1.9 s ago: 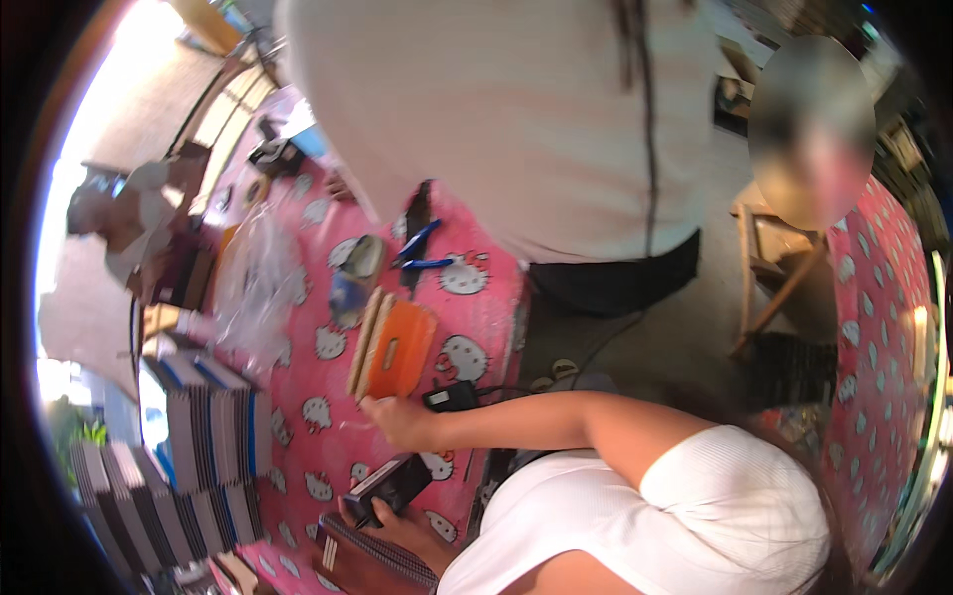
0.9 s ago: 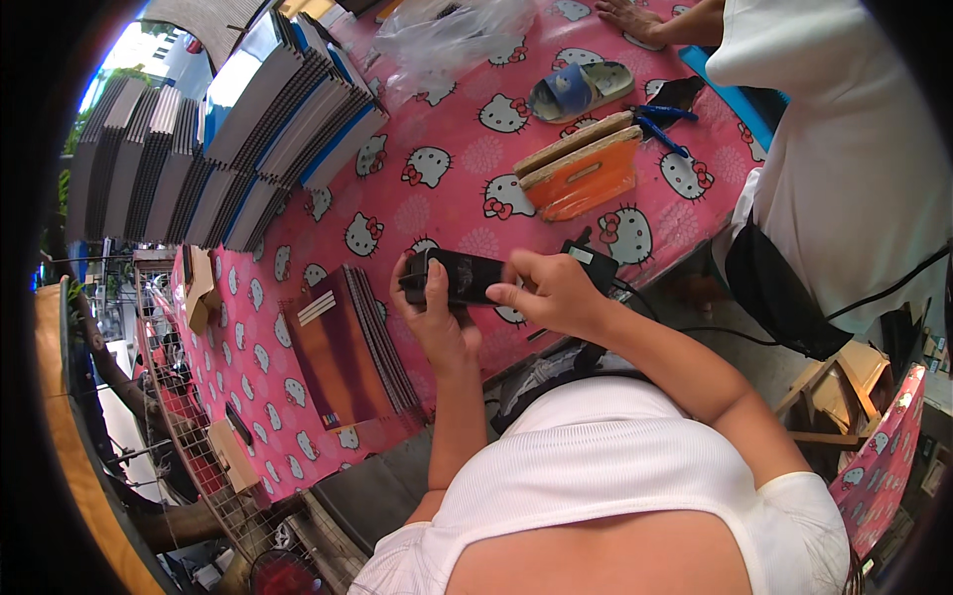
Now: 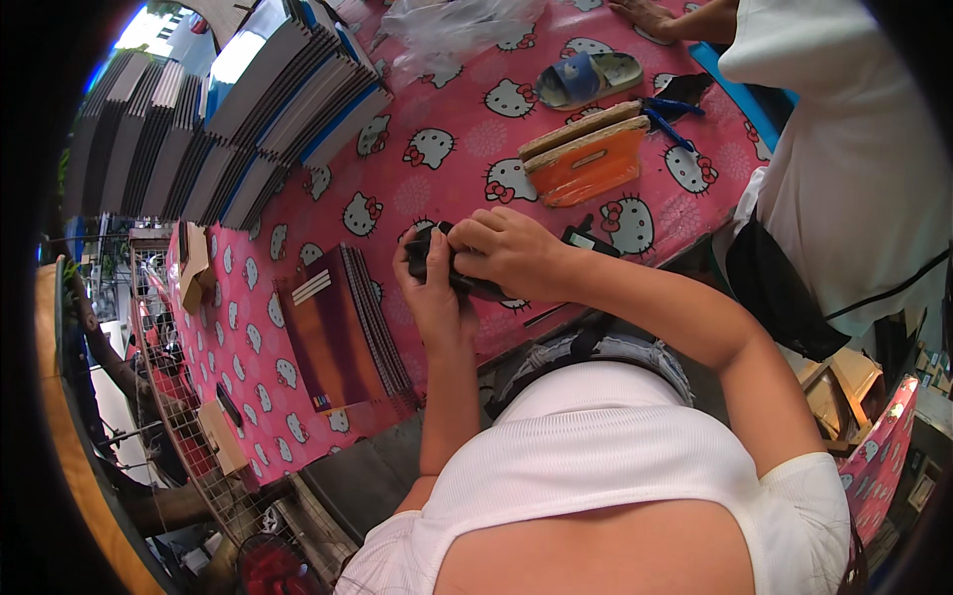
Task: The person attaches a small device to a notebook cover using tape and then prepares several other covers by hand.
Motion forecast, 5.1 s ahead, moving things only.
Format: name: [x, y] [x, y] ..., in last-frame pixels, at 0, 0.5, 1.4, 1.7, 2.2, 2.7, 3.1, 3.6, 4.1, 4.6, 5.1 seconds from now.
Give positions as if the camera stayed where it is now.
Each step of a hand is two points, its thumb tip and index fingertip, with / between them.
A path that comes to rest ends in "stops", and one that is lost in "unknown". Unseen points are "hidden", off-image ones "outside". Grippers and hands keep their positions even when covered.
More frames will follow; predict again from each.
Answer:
black rectangular power bank: [450, 263] [455, 268] [467, 277] [461, 276] [472, 283] [462, 269] [462, 239] stops
strip of clear tape: hidden hidden hidden hidden hidden [497, 280] [499, 269] [616, 282] [621, 281] [625, 281] [645, 299]
left hand: [432, 237]/[414, 230] [458, 273]/[407, 236] [497, 307]/[433, 261] [489, 304]/[427, 262] [506, 313]/[444, 275] [487, 277]/[424, 251] [482, 228]/[426, 219] [492, 220]/[427, 207] [565, 246]/[598, 205] [615, 263]/[637, 265] [643, 290]/[655, 271]
right hand: [479, 275]/[466, 265] [484, 254]/[496, 249] [500, 270]/[496, 278] [494, 274]/[496, 267] [505, 273]/[507, 280] [506, 279]/[511, 273] [508, 295]/[500, 286] [648, 269]/[635, 270] [582, 290]/[572, 255] [633, 296]/[627, 241] [663, 317]/[649, 288]

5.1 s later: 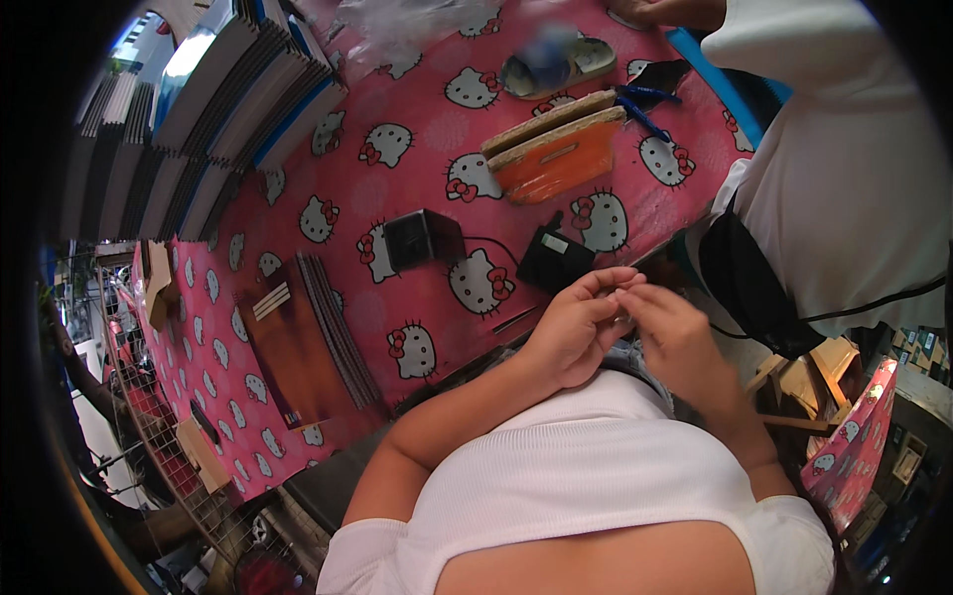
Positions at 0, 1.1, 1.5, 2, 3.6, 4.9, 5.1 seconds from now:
black rectangular power bank: [423, 239] [423, 239] [423, 239] [423, 239] [413, 249] [384, 290] [386, 292]
short black USB cable: [493, 241] [493, 241] [493, 241] [493, 241] [459, 226] [428, 271] [426, 275]
strip of clear tape: [619, 302] [614, 297] [613, 264] outside hidden hidden hidden
left hand: [617, 292]/[629, 271] [604, 292]/[603, 282] [563, 305]/[569, 289] [489, 284]/[407, 276] [422, 273]/[390, 211] [390, 326]/[358, 257] [394, 327]/[358, 259]
right hand: [639, 321]/[623, 292] [621, 321]/[625, 279] [634, 244]/[621, 236] outside [447, 246]/[431, 228] [426, 282]/[412, 270] [428, 280]/[411, 271]

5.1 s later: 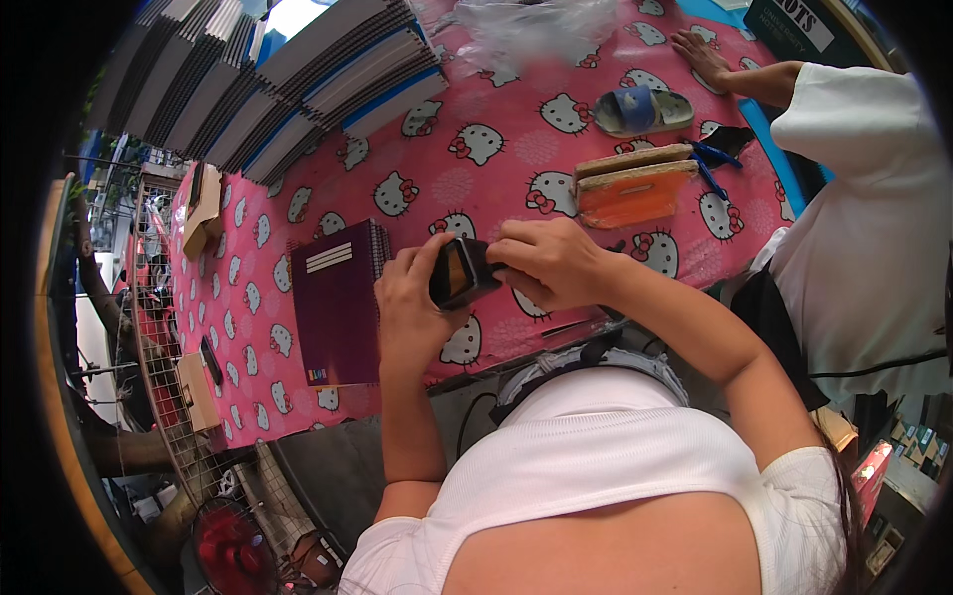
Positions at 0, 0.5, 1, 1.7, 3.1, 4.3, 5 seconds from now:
black rectangular power bank: [465, 271] [453, 249] [484, 240] stops
black device with green label: [613, 286] [613, 286] [613, 286] [613, 286] [688, 287] [712, 277] [764, 254]
short black USB cable: [502, 266] [563, 228] [576, 230] [570, 244] [540, 254] [563, 225] [599, 238]
left hand: [458, 307]/[446, 234] [493, 269]/[445, 223] [514, 259]/[468, 202] [559, 268]/[551, 239] [420, 250]/[412, 236] [461, 225]/[451, 220] [482, 280]/[492, 263]
right hand: [508, 269]/[499, 256] [562, 177]/[562, 162] [583, 186]/[596, 164] [568, 272]/[571, 222] [674, 317]/[713, 243] [695, 312]/[748, 228] [742, 284]/[798, 214]

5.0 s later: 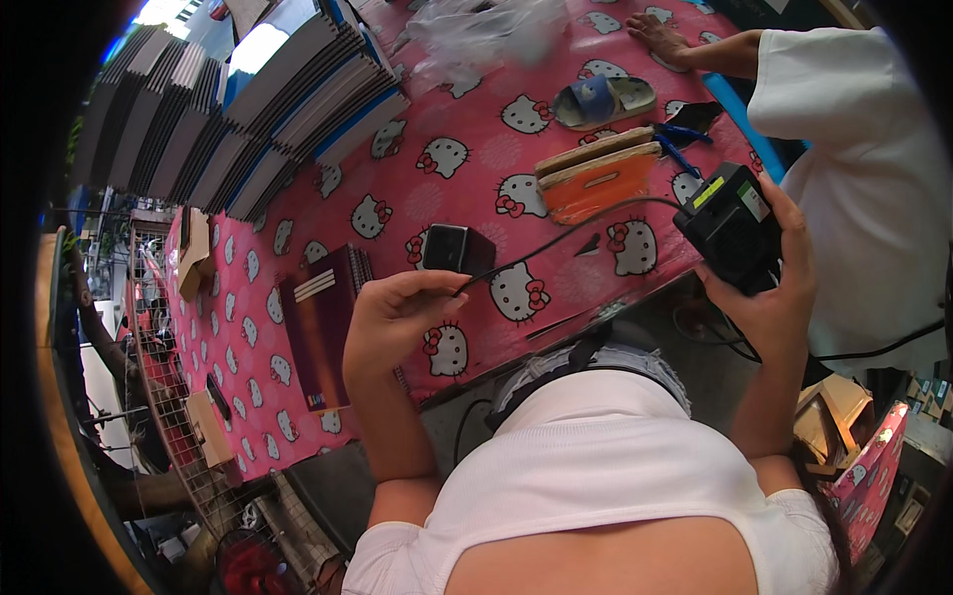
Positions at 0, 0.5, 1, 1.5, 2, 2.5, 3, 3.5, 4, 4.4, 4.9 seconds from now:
black device with green label: [731, 226] [705, 243] [687, 247] [669, 256] [668, 260] [668, 264] [675, 263] stops
short black USB cable: [563, 235] [537, 226] [525, 223] [519, 233] [512, 220] [526, 219] [526, 210] [546, 226] stops
left hand: [449, 292]/[458, 275] [415, 254]/[418, 238] [428, 245]/[420, 238] [428, 247]/[420, 249] [437, 248]/[426, 251] [439, 251]/[431, 253] [467, 258]/[441, 245] [465, 260]/[448, 248] stops
right hand: [716, 261]/[763, 178] [690, 277]/[738, 193] [674, 285]/[720, 193] [658, 293]/[699, 201] unknown

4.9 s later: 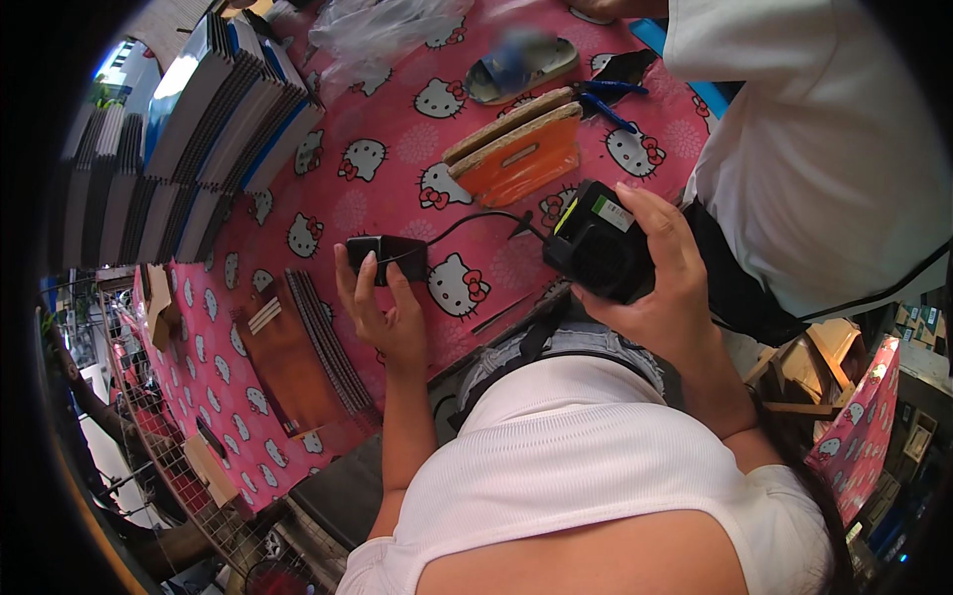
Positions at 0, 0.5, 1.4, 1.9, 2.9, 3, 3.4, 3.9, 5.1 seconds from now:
black device with green label: [600, 242] [589, 246] [564, 245] [549, 246] stops
short black USB cable: [459, 222] [465, 239] [465, 230] [460, 237] [456, 244] stops
left hand: [392, 266]/[371, 254] [388, 267]/[392, 252] [390, 264]/[396, 252] [392, 264]/[399, 250] [397, 270]/[401, 256] [396, 270]/[396, 255] [393, 274]/[352, 265] [394, 278]/[358, 268] [397, 275]/[348, 267]
right hand: [594, 277]/[624, 188] [585, 281]/[605, 198] [565, 277]/[574, 206] [556, 279]/[558, 208] stops

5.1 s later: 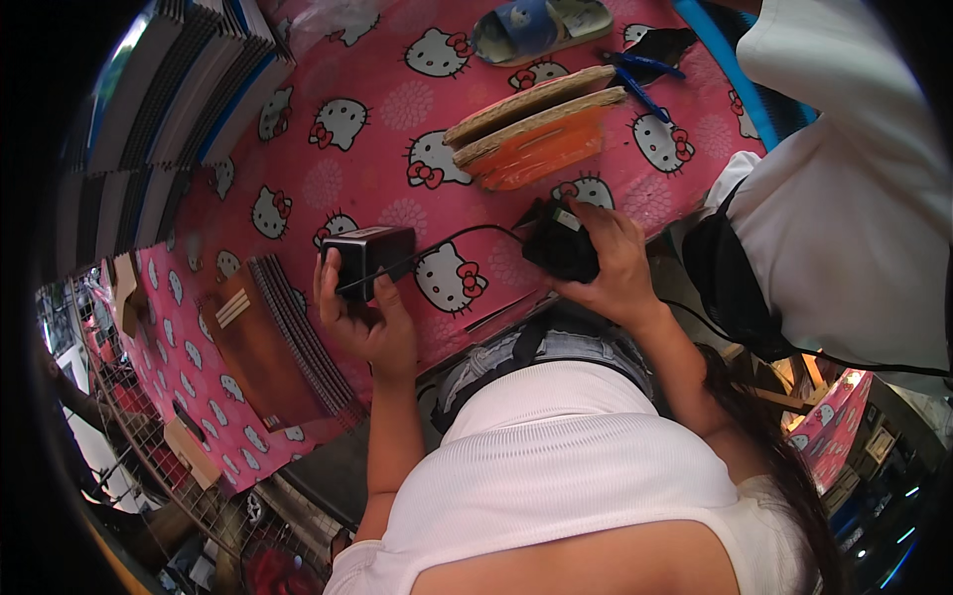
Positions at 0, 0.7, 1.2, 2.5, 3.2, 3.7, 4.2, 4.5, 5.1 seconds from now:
black rectangular power bank: [366, 260] [345, 283] [376, 325] [369, 306] [376, 305] [389, 303] [391, 305] [398, 307] [378, 312]
short black USB cable: [447, 239] [457, 224] [487, 246] [482, 234] [487, 235] [485, 238] [489, 231] stops
left hand: [381, 275]/[322, 271] [376, 275]/[324, 244] [404, 320]/[354, 285] [408, 307]/[350, 268] [425, 309]/[359, 262] [425, 306]/[367, 260] [430, 297]/[369, 264] [432, 300]/[380, 264] [422, 302]/[360, 273]
right hand: [556, 281]/[576, 203] [361, 320]/[361, 295] [402, 348]/[415, 336] [434, 350]/[434, 329] [423, 331]/[416, 318] [427, 326]/[428, 301] [421, 327]/[435, 310] [427, 329]/[443, 323] [412, 332]/[424, 318]

